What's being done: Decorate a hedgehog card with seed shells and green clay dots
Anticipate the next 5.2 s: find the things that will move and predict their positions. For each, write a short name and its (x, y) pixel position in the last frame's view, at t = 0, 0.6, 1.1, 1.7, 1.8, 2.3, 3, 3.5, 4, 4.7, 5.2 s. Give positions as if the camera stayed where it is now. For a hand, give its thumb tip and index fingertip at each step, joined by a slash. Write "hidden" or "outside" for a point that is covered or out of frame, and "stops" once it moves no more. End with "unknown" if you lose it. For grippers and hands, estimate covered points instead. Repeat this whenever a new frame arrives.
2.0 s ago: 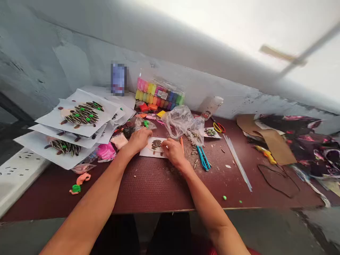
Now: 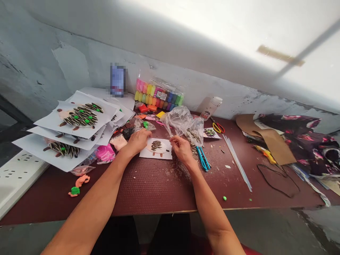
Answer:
striped seed shell: (170, 140) (167, 143) (165, 141) (161, 141) (161, 141) (161, 142) (160, 142) hidden hidden hidden hidden
right hand: (172, 142)/(169, 142) (169, 144)/(166, 144) (168, 141)/(164, 142) (165, 140)/(161, 142) (165, 140)/(161, 142) (164, 140)/(161, 142) (164, 141)/(161, 144) (183, 143)/(180, 144) (192, 151)/(188, 148) (181, 142)/(177, 142) (178, 143)/(177, 143)

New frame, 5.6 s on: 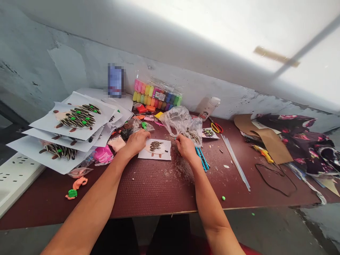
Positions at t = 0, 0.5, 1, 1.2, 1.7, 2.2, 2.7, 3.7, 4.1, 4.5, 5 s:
striped seed shell: (176, 141) (165, 143) (161, 143) (161, 144) (161, 144) (160, 144) hidden hidden hidden hidden hidden
striped seed shell: hidden hidden hidden hidden hidden hidden hidden (171, 144) (167, 144) (165, 145) (163, 145)
right hand: (177, 141)/(175, 142) (168, 143)/(164, 144) (164, 144)/(160, 144) (163, 144)/(160, 144) (163, 143)/(159, 144) (163, 143)/(159, 145) (189, 144)/(185, 145) (173, 142)/(172, 142) (168, 143)/(166, 143) (168, 146)/(165, 146) (166, 145)/(163, 147)

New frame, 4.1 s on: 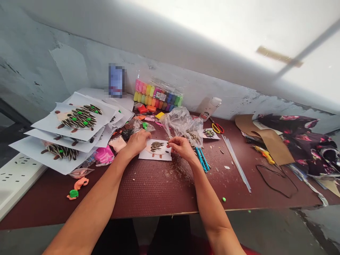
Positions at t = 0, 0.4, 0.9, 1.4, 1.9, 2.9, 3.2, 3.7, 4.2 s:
right hand: (169, 144)/(167, 144) (169, 147)/(166, 147) (167, 146)/(163, 148) (165, 146)/(163, 147) (164, 145)/(162, 147) (173, 143)/(171, 144) (177, 139)/(175, 138) (186, 132)/(188, 122) (188, 130)/(183, 127)

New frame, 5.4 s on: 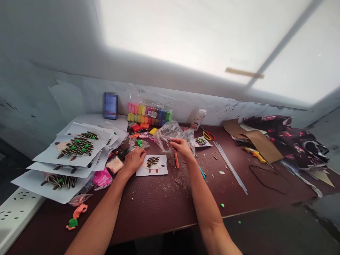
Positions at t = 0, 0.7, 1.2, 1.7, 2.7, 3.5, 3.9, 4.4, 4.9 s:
clear plastic bag of seed shells: (175, 135) (176, 134) (176, 129) (177, 131) (180, 134) (181, 133) (179, 137) stops
right hand: (168, 143)/(167, 141) (169, 143)/(163, 139) (163, 135)/(163, 129) unknown

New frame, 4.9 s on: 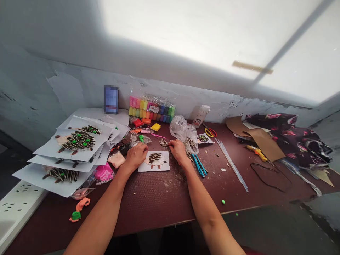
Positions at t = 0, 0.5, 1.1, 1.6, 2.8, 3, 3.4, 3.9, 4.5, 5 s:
striped seed shell: hidden hidden (163, 141) (167, 150) (161, 157) (160, 156) (160, 156) (159, 156) hidden hidden
right hand: (169, 145)/(167, 145) (162, 146)/(160, 145) (165, 143)/(161, 142) (167, 151)/(166, 151) (163, 157)/(159, 158) (163, 157)/(159, 158) (162, 158)/(158, 158) (161, 157)/(158, 159) (171, 154)/(168, 155) (171, 149)/(167, 148)

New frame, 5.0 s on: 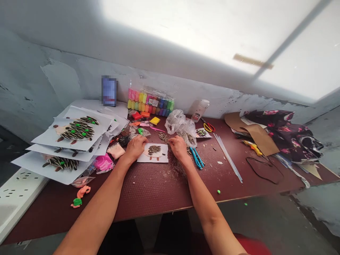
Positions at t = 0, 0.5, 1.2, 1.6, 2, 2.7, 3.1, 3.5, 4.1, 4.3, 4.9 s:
striped seed shell: hidden (170, 138) (166, 142) (165, 144) (164, 144) (161, 145) (160, 145) stops
left hand: (144, 142)/(147, 143) (144, 141)/(148, 143) (144, 141)/(147, 143) (144, 141)/(147, 143) (145, 141)/(149, 142) (148, 143)/(153, 144) (147, 143)/(152, 144) (147, 143)/(152, 144) (153, 147)/(159, 146) (153, 147)/(159, 147) (156, 148)/(158, 148)
right hand: (170, 142)/(167, 142) (170, 139)/(168, 140) (167, 142)/(165, 143) (166, 146)/(163, 145) (166, 146)/(162, 143) (163, 146)/(159, 146) (161, 145)/(159, 145) (162, 146)/(159, 146) (162, 147)/(159, 148) stops

